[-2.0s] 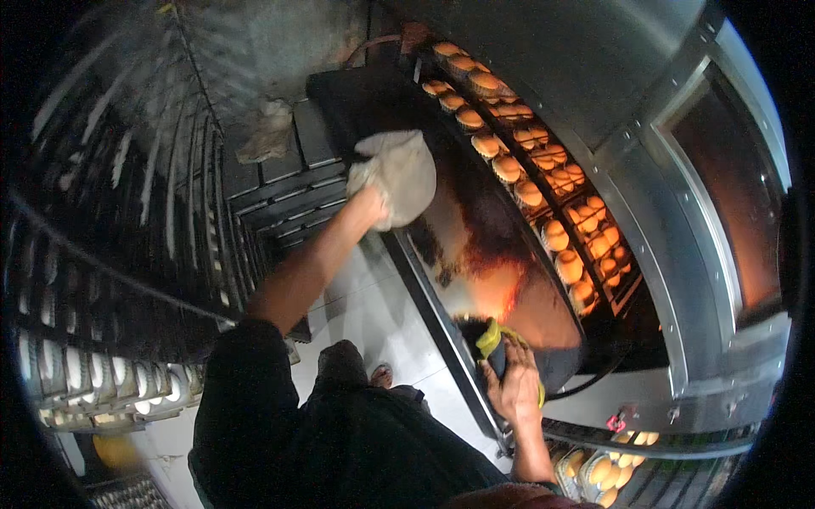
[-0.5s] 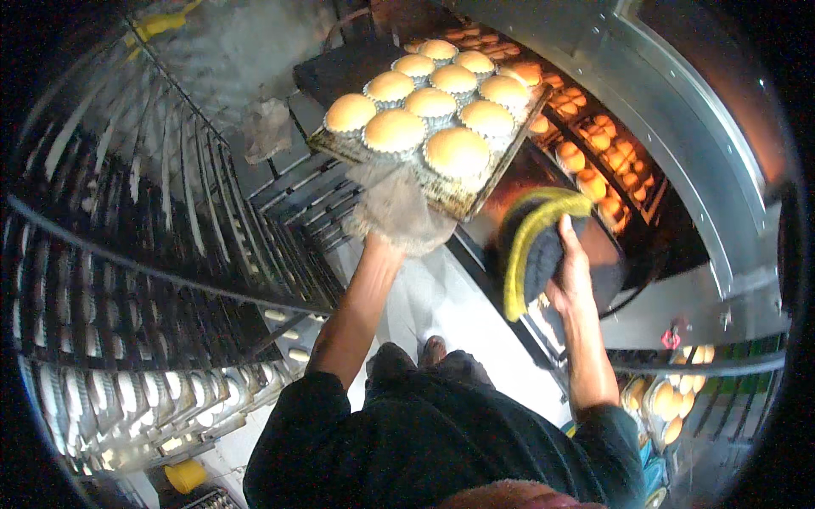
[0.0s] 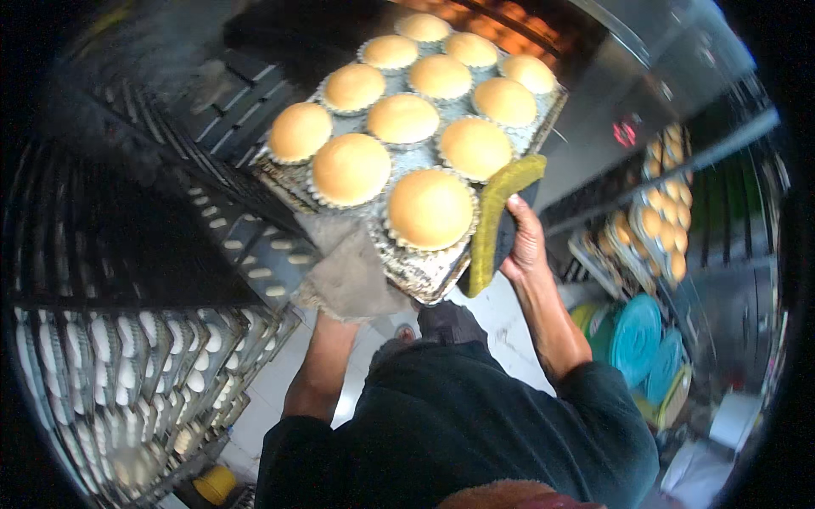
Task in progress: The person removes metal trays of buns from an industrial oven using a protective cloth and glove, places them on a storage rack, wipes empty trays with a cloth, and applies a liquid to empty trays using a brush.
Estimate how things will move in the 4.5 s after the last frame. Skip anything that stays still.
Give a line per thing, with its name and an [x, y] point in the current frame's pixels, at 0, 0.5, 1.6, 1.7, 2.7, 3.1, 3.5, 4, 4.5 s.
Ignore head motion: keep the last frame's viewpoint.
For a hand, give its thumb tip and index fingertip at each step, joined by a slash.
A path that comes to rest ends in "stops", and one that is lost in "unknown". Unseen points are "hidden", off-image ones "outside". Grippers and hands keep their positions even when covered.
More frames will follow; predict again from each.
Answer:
grey-beige cloth: [344, 270] [456, 381] [645, 297] [650, 290] [485, 314] [382, 292] [386, 277] [337, 293] [368, 406]
black pot holder with yellow trim: [497, 223] [591, 377] [647, 360] [645, 367] [633, 222] hidden hidden [466, 126] [448, 113]
metal tray of twelve buns: [410, 143] [576, 286] [666, 228] [670, 224] [663, 228] stops
left hand: [376, 256]/[368, 232] [476, 368]/[478, 351] [648, 315]/[649, 305] [658, 299]/[656, 291] [502, 312]/[490, 286] [380, 273]/[405, 255] [414, 259]/[407, 248] [347, 293]/[348, 284] [369, 397]/[366, 394]
right hand: [508, 194]/[491, 183] [601, 369]/[593, 349] [668, 348]/[662, 338] [664, 357]/[657, 347] [637, 222]/[636, 203] unknown

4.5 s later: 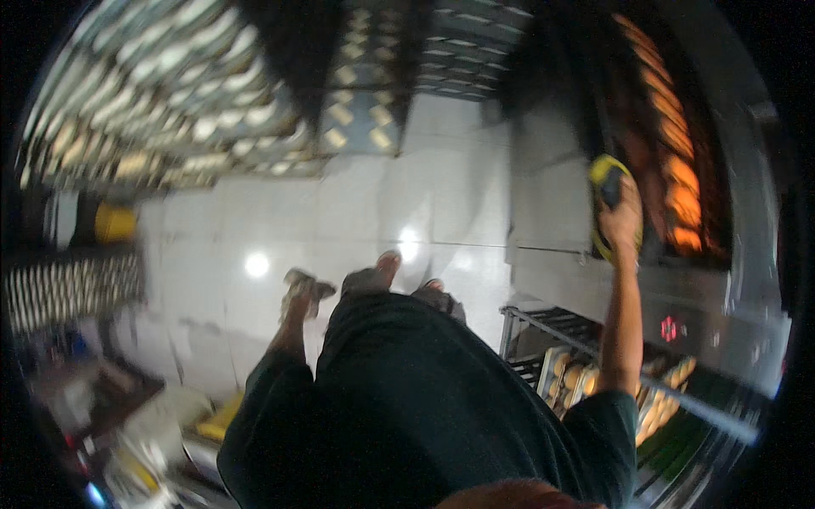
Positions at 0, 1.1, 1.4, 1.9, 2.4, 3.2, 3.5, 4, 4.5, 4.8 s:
grey-beige cloth: [303, 291] [317, 254] [321, 228] [316, 226] [300, 252] [292, 255] [305, 256] [294, 303] [282, 312] [285, 272]
black pot holder with yellow trim: [611, 197] [621, 202] [617, 210] [614, 206] [612, 208] [604, 199] [619, 208] [618, 214] [612, 210] [610, 210]
left hand: [313, 287]/[312, 282] [318, 252]/[310, 244] [321, 228]/[313, 221] [315, 222]/[308, 217] [298, 250]/[290, 246] [298, 254]/[292, 251] [321, 252]/[311, 249] [306, 299]/[299, 295] [289, 311]/[283, 308] [280, 273]/[273, 264]

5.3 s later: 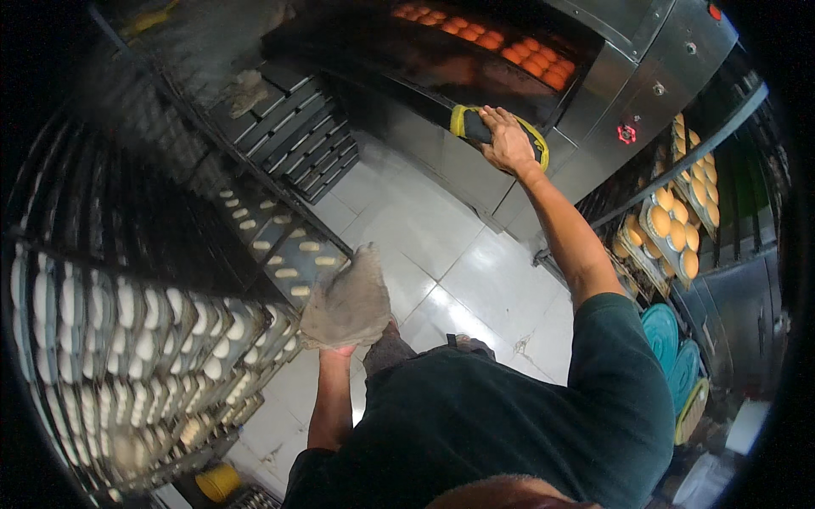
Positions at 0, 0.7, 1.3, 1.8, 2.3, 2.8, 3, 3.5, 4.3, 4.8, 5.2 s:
grey-beige cloth: [348, 303] [337, 273] [349, 270] [344, 274] [355, 263] hidden hidden hidden [388, 229] [379, 156] [378, 62]
black pot holder with yellow trim: [497, 134] [498, 137] [500, 137] [498, 136] [519, 136] [702, 35] [711, 49] [705, 42] [704, 44] [699, 43] [678, 87]
left hand: [334, 298]/[343, 283] [328, 250]/[352, 239] [331, 251]/[359, 243] [325, 254]/[357, 248] [344, 247]/[367, 240] unknown
right hand: [485, 144]/[484, 111] [489, 148]/[489, 108] [494, 147]/[490, 110] [492, 148]/[491, 110] [525, 140]/[525, 114] unknown

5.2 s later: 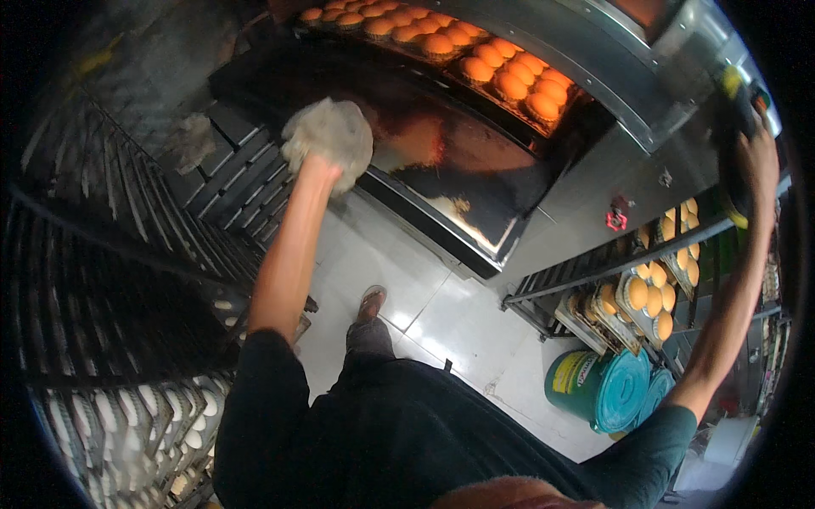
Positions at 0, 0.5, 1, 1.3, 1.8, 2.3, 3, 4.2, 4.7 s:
grey-beige cloth: [329, 137] [374, 53] [366, 64] [334, 87] [292, 231] [314, 353] [479, 466] [585, 424] [619, 356]
black pot holder with yellow trim: [691, 192] [623, 272] [597, 265] [559, 265] [422, 276] [447, 368] [566, 481] [633, 427] [617, 443]
metal tray of twelve buns: [420, 33] [407, 42] [396, 45] [378, 56] [334, 153] [375, 287] [584, 409] [649, 361] [672, 318]
left hand: [353, 129]/[347, 119] [399, 58]/[389, 57] [379, 59]/[371, 59] [351, 59]/[346, 60] [285, 195]/[297, 186] [318, 329]/[332, 323] [504, 468]/[506, 458] [595, 413]/[601, 409] [631, 365]/[628, 360]

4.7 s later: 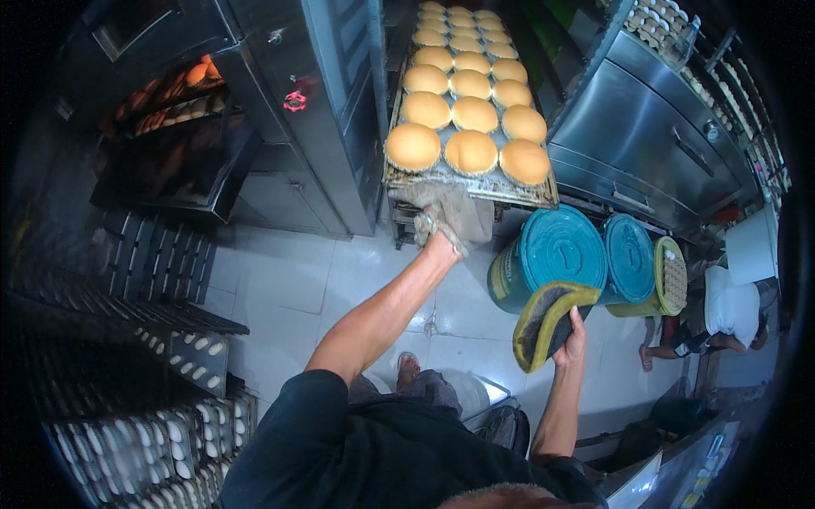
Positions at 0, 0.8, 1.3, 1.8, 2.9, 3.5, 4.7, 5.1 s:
grey-beige cloth: [448, 214] [212, 215] [165, 109] [165, 128] [158, 377] [276, 372] [275, 264] [153, 286]
black pot holder with yellow trim: [550, 322] [399, 247] [217, 188] [205, 165] [261, 316] [511, 411] [485, 109] [265, 114]
metal tray of twelve buns: [471, 125] [438, 97] stops
metal tray of twelve buns: [201, 73] [201, 73] [201, 73] [193, 89] [142, 252] [389, 253] [389, 110] [389, 110]
left hand: [477, 215]/[471, 211] [211, 213]/[199, 198] [171, 119]/[173, 113] [169, 116]/[169, 118] [148, 364]/[148, 362] [291, 368]/[292, 360] [254, 234]/[281, 222] [148, 278]/[152, 264]
right hand: [575, 306]/[560, 296] [406, 244]/[414, 225] [205, 194]/[229, 185] [211, 142]/[212, 147] [261, 302]/[258, 283] [548, 407]/[543, 380] [511, 73]/[498, 68] [264, 99]/[279, 87]

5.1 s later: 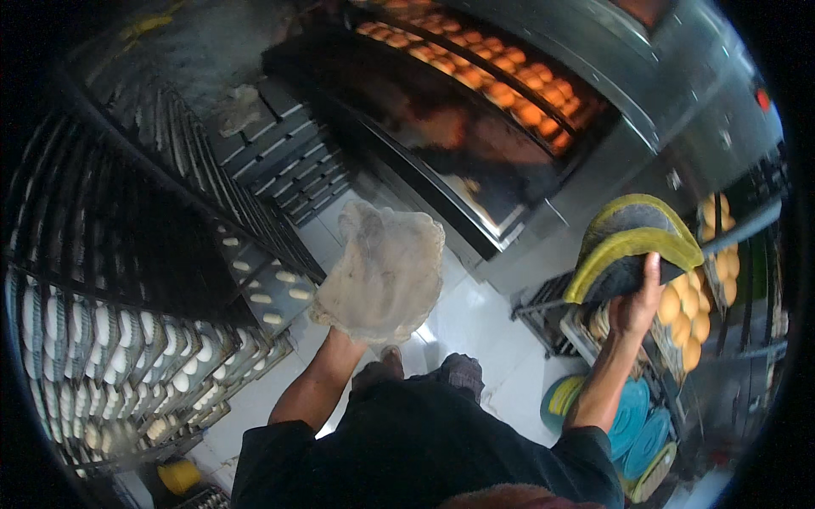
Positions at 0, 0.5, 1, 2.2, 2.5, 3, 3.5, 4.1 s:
grey-beige cloth: [379, 274] [308, 110] [348, 19] [341, 84] [328, 223] [353, 378] [369, 408] [353, 429]
black pot holder with yellow trim: [630, 248] [452, 178] [447, 165] [479, 230] [558, 315] hidden [681, 339] [512, 348]
metal tray of twelve buns: [365, 3] [365, 3] outside [356, 33] [386, 127] [433, 331] [441, 380] [433, 375]
left hand: [385, 265]/[387, 243] [335, 87]/[320, 74] [369, 24]/[364, 16] [350, 58]/[359, 60] [326, 179]/[353, 167] [349, 348]/[373, 332] [391, 395]/[394, 374] [364, 405]/[362, 394]
right hand: [653, 254]/[649, 236] [442, 190]/[457, 162] [437, 171]/[456, 167] [481, 223]/[487, 233] [558, 326]/[568, 295] unknown

